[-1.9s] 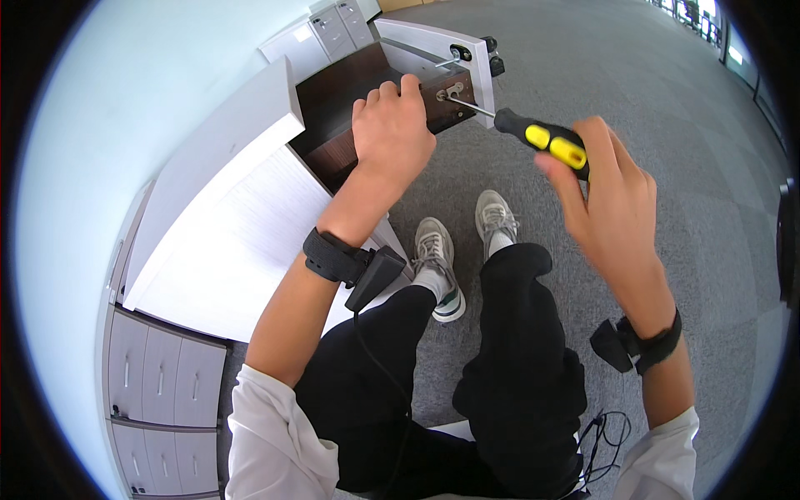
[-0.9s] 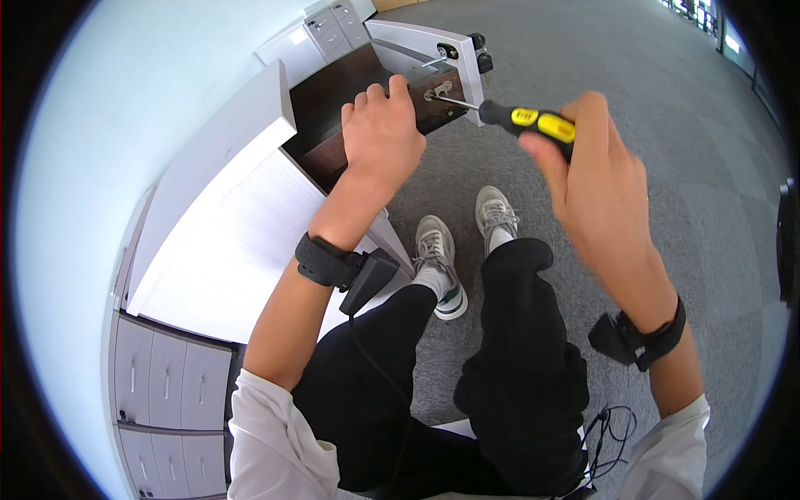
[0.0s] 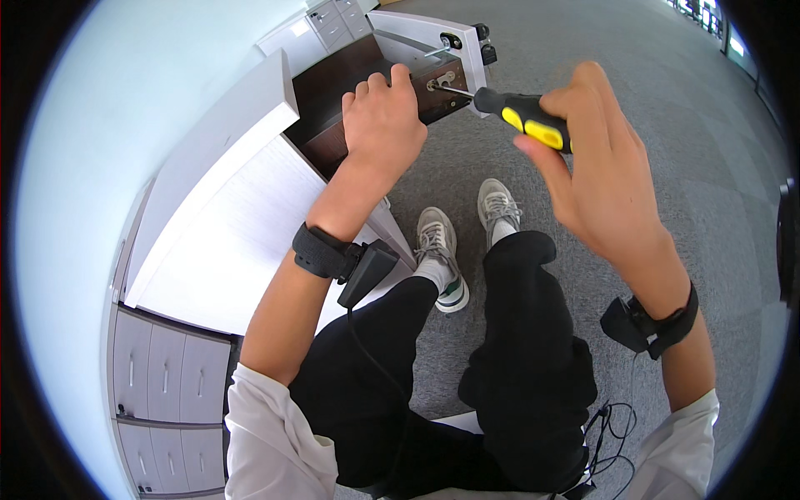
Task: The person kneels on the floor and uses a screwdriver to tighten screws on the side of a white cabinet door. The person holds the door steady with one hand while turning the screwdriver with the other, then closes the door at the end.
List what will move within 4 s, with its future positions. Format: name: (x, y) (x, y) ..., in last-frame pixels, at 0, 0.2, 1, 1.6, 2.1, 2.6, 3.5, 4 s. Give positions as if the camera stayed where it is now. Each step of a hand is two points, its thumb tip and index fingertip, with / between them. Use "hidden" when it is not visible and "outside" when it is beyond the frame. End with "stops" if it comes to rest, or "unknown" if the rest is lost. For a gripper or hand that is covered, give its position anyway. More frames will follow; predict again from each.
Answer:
black and yellow screwdriver: (508, 110) (508, 99) (499, 121) (508, 107) (522, 148) (585, 151) (522, 126) (509, 121)
left hand: (404, 111)/(399, 79) (402, 114)/(398, 83) (399, 117)/(396, 89) (400, 119)/(397, 91) (409, 111)/(397, 85) (408, 98)/(375, 87) (415, 102)/(385, 87) (413, 101)/(386, 91)
right hand: (515, 143)/(548, 106) (521, 125)/(554, 94) (506, 153)/(531, 107) (532, 130)/(557, 97) (561, 121)/(586, 112) (638, 160)/(640, 156) (562, 168)/(590, 127) (530, 171)/(570, 128)

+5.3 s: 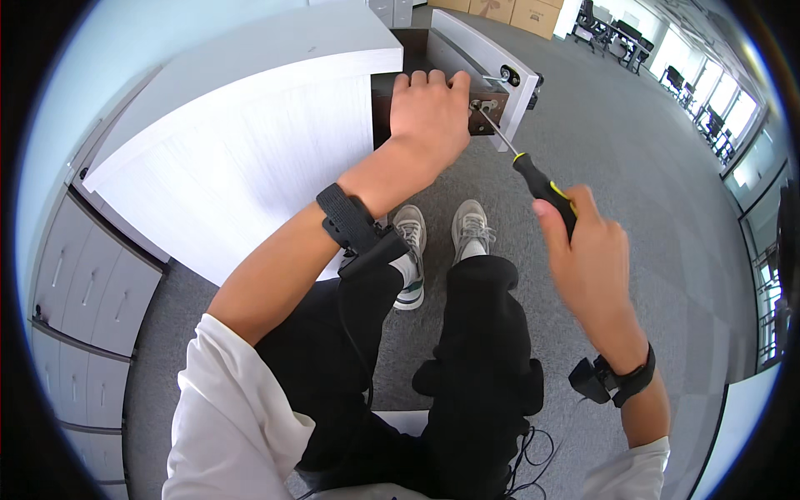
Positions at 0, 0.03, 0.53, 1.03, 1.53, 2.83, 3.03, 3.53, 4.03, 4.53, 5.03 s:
black and yellow screwdriver: (530, 172) (531, 171) (530, 158) (537, 164) (529, 169) (522, 146) (524, 144) (522, 149) (519, 147) (526, 147) (505, 139)
left hand: (459, 111)/(450, 88) (459, 111)/(451, 89) (463, 108)/(452, 88) (457, 103)/(446, 86) (452, 103)/(441, 90) (457, 105)/(443, 90) (454, 104)/(443, 88) (453, 102)/(441, 86) (447, 101)/(437, 87) stops
right hand: (537, 211)/(568, 207) (536, 212)/(567, 206) (552, 193)/(557, 162) (541, 195)/(564, 180) (531, 190)/(544, 196) (540, 192)/(543, 180) (538, 188)/(543, 180) (531, 192)/(540, 182) (525, 155)/(533, 166) (531, 160)/(542, 168) (516, 193)/(516, 174)

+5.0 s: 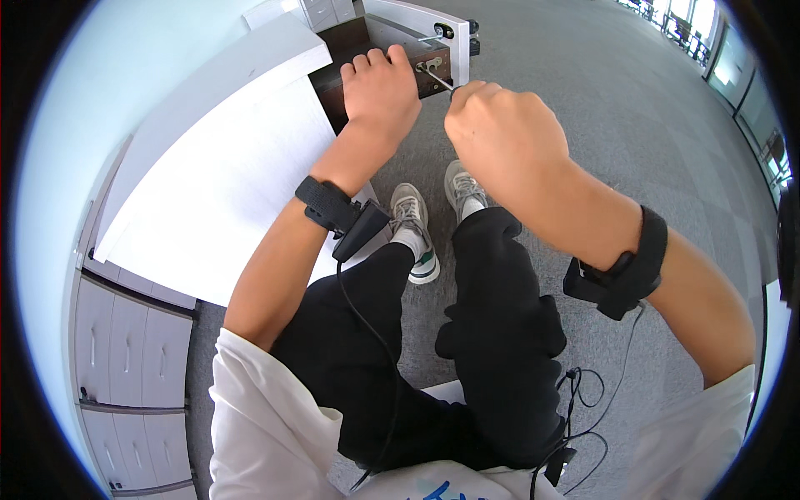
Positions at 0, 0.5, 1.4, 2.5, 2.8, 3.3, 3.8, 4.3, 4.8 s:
black and yellow screwdriver: (452, 91) (464, 87) (459, 93) (646, 203) (675, 219) (617, 214) (531, 238) (540, 225) (544, 242)
left hand: (397, 83)/(388, 67) (388, 88)/(381, 70) (383, 94)/(377, 70) (398, 95)/(393, 50) (384, 98)/(393, 54) (418, 112)/(428, 59) (425, 134)/(436, 64) (444, 157)/(438, 134) (476, 206)/(456, 223)
right hand: (480, 135)/(475, 119) (474, 110)/(489, 105) (458, 94)/(485, 124) (658, 224)/(649, 218) (681, 242)/(671, 232) (634, 269)/(617, 227) (545, 283)/(531, 251) (546, 257)/(533, 232) (542, 283)/(537, 247)

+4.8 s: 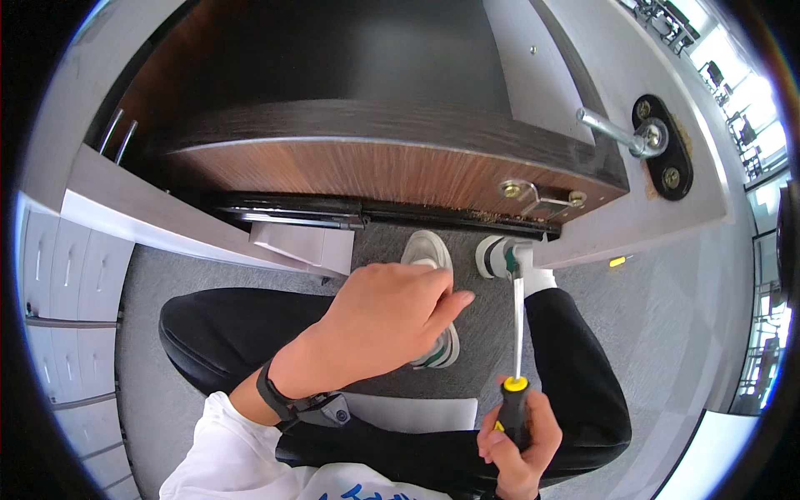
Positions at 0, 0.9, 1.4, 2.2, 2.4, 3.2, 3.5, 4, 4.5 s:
black and yellow screwdriver: (515, 382) (553, 392) (556, 388) (522, 386) (523, 373) (524, 348) (535, 332) (534, 326) (529, 317)
left hand: (461, 301)/(425, 308) (486, 323)/(495, 293) (502, 248)/(509, 235) (548, 347)/(514, 380) (537, 331)/(524, 372) (527, 299)/(542, 360) (547, 355)/(556, 349) (430, 255)/(441, 238) (464, 132)/(453, 43)
right hand: (481, 427)/(504, 382) (517, 443)/(572, 403) (520, 444)/(566, 416) (472, 446)/(546, 404) (494, 478)/(553, 404) (480, 430)/(522, 416) (473, 425)/(568, 394) (494, 459)/(571, 388) (485, 422)/(543, 389)

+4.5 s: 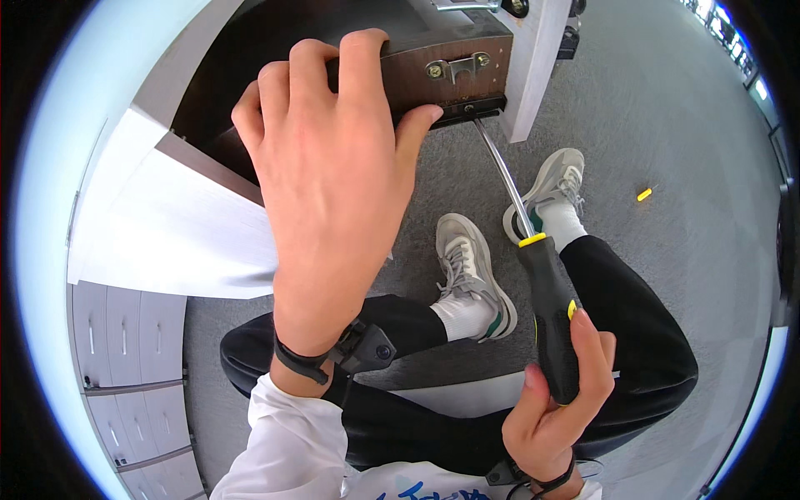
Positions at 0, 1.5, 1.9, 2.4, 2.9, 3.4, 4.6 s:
black and yellow screwdriver: (535, 249) (557, 249) (587, 232) (609, 214) (598, 225) (629, 237) (609, 267)
left hand: (418, 108)/(373, 44) (446, 108)/(418, 37) (477, 101)/(462, 29) unknown
right hand: (526, 368)/(569, 316) (575, 365)/(606, 307) (570, 335)/(615, 311) (586, 308)/(626, 273) (608, 313)/(633, 281) (627, 341)/(668, 286) (585, 353)/(637, 339)

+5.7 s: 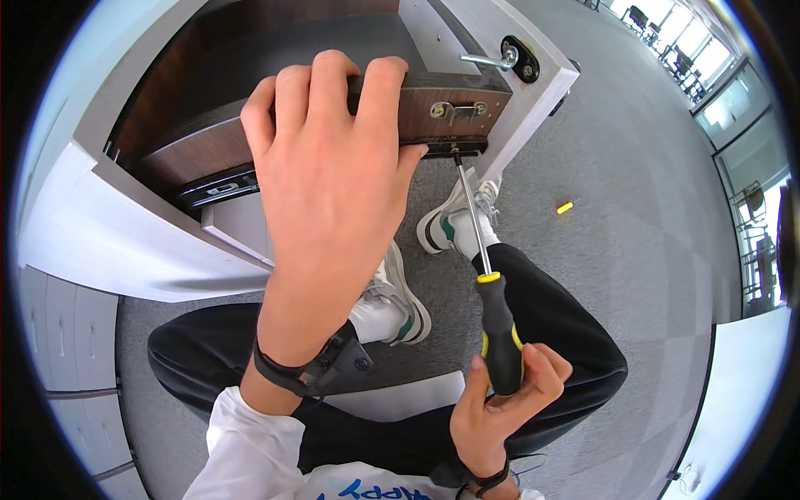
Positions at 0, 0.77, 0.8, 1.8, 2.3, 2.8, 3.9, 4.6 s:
black and yellow screwdriver: (490, 282) (495, 293) (496, 293) (510, 286) (499, 297) (495, 295) (507, 304) (505, 299)
right hand: (468, 363)/(529, 347) (461, 390)/(528, 378) (458, 391)/(530, 385) (535, 421)/(572, 346) (465, 403)/(534, 356) (464, 393)/(511, 370) (521, 433)/(552, 363) (508, 407)/(547, 362)

